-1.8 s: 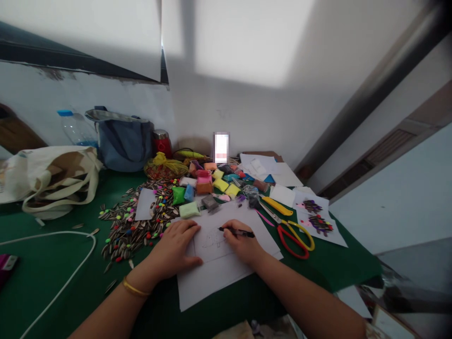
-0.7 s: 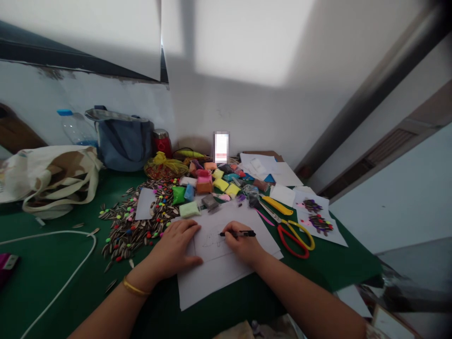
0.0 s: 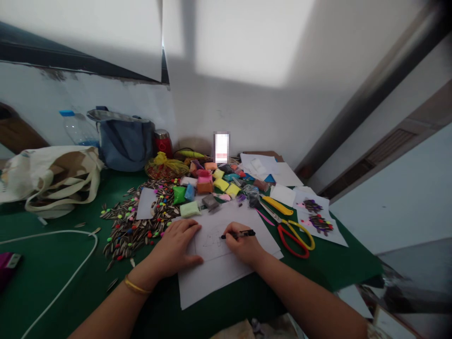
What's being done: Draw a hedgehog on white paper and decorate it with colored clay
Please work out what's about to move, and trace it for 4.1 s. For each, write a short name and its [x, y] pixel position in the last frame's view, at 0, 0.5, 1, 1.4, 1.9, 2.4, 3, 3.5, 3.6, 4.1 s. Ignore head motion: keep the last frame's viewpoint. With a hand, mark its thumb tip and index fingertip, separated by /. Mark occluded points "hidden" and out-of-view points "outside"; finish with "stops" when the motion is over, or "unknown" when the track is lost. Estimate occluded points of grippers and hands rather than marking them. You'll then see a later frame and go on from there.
right hand: [229, 235]/[225, 237] [230, 236]/[225, 239] [232, 235]/[228, 238] [231, 234]/[227, 237] [231, 232]/[227, 235] [230, 231]/[227, 233] [229, 230]/[226, 231] [228, 229]/[225, 230] stops

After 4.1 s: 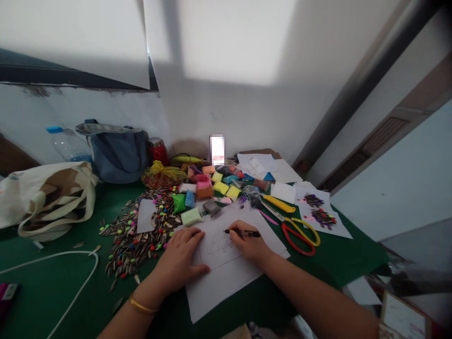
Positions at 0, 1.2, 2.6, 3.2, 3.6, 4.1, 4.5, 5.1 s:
right hand: [232, 231]/[229, 233] [234, 231]/[232, 233] [238, 234]/[235, 237] [239, 236]/[236, 240] [242, 235]/[239, 238] [241, 234]/[238, 238] [240, 233]/[237, 237] [238, 231]/[235, 234]

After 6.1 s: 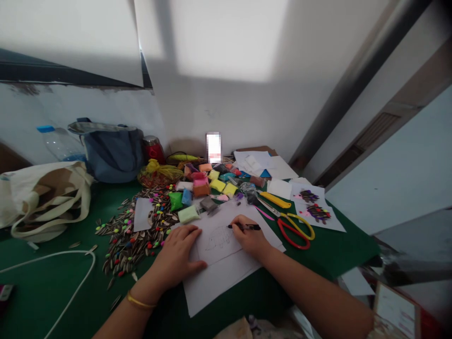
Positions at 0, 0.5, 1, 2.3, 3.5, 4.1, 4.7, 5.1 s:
black pen: [244, 227] [245, 227] [247, 225] [248, 227] [249, 226] [245, 232] [237, 220] [237, 220]
pink clay in clear wrapper: [222, 198] [222, 198] [222, 198] [222, 198] [222, 198] [222, 198] [220, 199] [224, 220]
left hand: [202, 263]/[202, 232] [201, 263]/[202, 232] [201, 263]/[202, 232] [202, 263]/[202, 232] [202, 264]/[203, 232] [200, 261]/[202, 230] [200, 253]/[201, 232] [190, 233]/[192, 230]
right hand: [235, 225]/[232, 228] [236, 226]/[233, 229] [239, 225]/[236, 228] [240, 229]/[237, 233] [241, 229]/[239, 232] [246, 224]/[233, 219] [224, 200]/[224, 199] [229, 218]/[223, 219]

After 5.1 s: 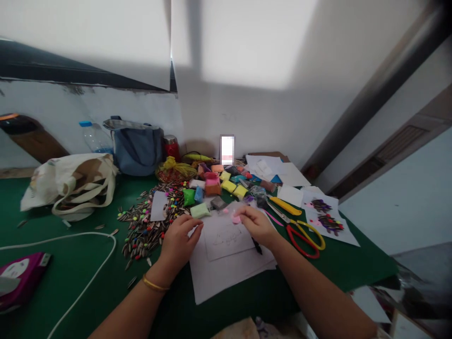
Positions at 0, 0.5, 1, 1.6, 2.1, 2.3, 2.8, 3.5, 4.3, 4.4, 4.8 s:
pink clay in clear wrapper: [236, 218] [225, 227] [227, 228] [227, 230] [227, 230] [225, 233] [226, 234] [225, 236] [227, 235] stops
left hand: [202, 226]/[204, 224] [209, 227]/[206, 225] [209, 231]/[210, 227] [215, 236]/[219, 233] [212, 234]/[214, 234] [218, 238]/[221, 234] [216, 238]/[217, 239] [213, 237]/[215, 240] [215, 239]/[219, 237] [216, 239]/[221, 235] [215, 233]/[217, 228]
right hand: [240, 216]/[234, 217] [225, 232]/[221, 220] [226, 231]/[222, 225] [227, 235]/[223, 232] [224, 238]/[222, 230] [224, 238]/[222, 237] [225, 236]/[224, 233] [227, 238]/[222, 239] [224, 236]/[225, 235] [224, 235]/[227, 234] [224, 238]/[220, 228]

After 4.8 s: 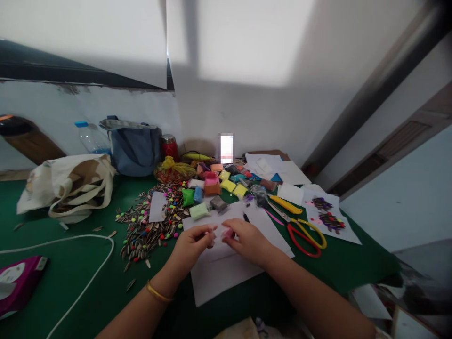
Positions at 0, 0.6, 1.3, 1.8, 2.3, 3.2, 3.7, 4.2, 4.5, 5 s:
black pen: [246, 218] [246, 218] [246, 218] [246, 218] [246, 218] [246, 218] [246, 218] [246, 218] [246, 218] [252, 227]
pink clay in clear wrapper: [227, 234] [224, 235] [234, 218] [239, 204] [236, 208] [234, 203] [233, 198] stops
small piece of pink clay: [213, 231] [215, 235] [201, 227] [203, 226] [206, 225] [207, 221] [206, 219] [207, 216] [218, 232] [201, 218]
small white paper with hedgehog drawing: [222, 248] [222, 248] [222, 248] [222, 248] [222, 248] [228, 235] [227, 234] [222, 245] stops
left hand: [214, 234]/[217, 228] [219, 241]/[221, 234] [206, 227]/[206, 228] [206, 225]/[204, 231] [208, 226]/[209, 219] [206, 227]/[211, 226] [206, 220]/[209, 219] [211, 217]/[211, 216] [220, 231]/[221, 232] [204, 217]/[202, 215]
right hand: [224, 239]/[220, 228] [224, 238]/[223, 241] [237, 220]/[236, 227] [243, 208]/[244, 204] [238, 221]/[234, 217] [241, 219]/[237, 209] [240, 215]/[237, 204] [234, 215]/[230, 209] [215, 238]/[212, 229] [247, 223]/[239, 210]

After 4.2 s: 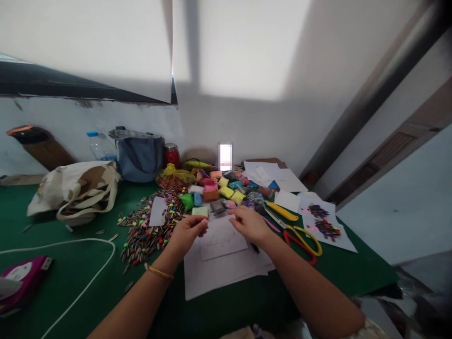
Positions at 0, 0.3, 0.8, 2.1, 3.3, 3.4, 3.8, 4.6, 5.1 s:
black pen: [254, 247] [254, 247] [248, 233] [252, 228] stops
small piece of pink clay: [205, 221] [214, 236] [199, 222] [214, 238] [215, 236] [215, 237] [218, 237] [216, 235] [216, 233]
left hand: [208, 222]/[209, 221] [215, 235]/[217, 237] [202, 222]/[200, 220] [214, 234]/[215, 238] [217, 235]/[218, 242] [218, 236]/[218, 243] [219, 237]/[219, 243] [217, 236]/[216, 235] [217, 234]/[217, 235]
right hand: [230, 220]/[227, 215] [211, 242]/[208, 234] [243, 228]/[236, 216] [210, 243]/[211, 240] [216, 238]/[213, 236] [216, 238]/[213, 236] [215, 239]/[212, 236] [217, 236]/[217, 239] [217, 235]/[218, 237]

